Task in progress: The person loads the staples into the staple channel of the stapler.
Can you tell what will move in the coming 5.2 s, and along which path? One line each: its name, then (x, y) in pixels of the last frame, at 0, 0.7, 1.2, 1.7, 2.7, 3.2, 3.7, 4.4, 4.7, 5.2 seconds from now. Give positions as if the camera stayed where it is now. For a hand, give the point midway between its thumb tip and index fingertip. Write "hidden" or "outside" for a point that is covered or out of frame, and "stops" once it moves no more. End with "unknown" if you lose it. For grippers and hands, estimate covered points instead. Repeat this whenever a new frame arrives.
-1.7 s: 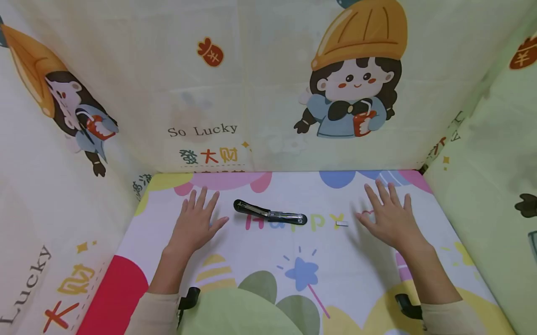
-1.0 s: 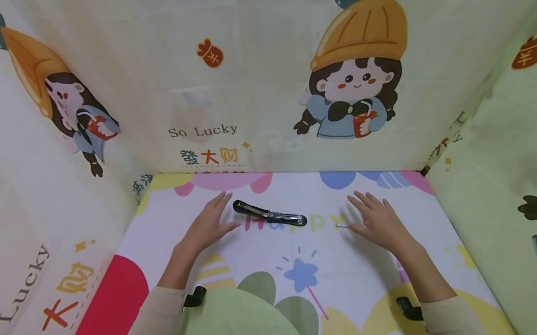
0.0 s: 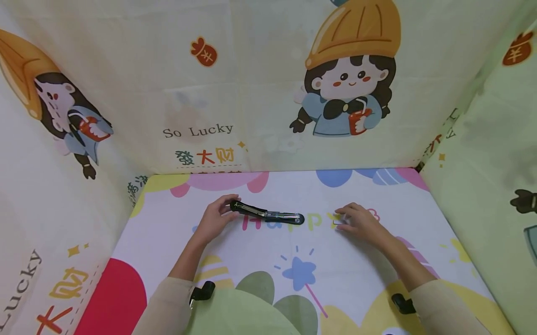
silver strip of staples: (338, 221) (338, 222) (338, 221) (332, 218) (301, 210) (286, 211) (279, 213) (276, 214) stops
right hand: (339, 222) (339, 224) (339, 225) (333, 220) (302, 213) (286, 214) (280, 216) stops

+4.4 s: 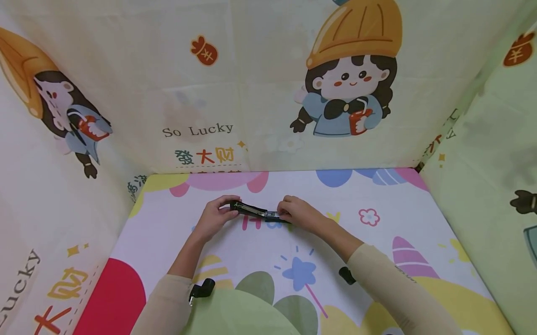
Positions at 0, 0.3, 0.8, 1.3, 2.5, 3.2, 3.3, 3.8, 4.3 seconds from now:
right hand: (279, 218) (279, 218) (278, 218) (280, 218) (291, 220) (300, 217) stops

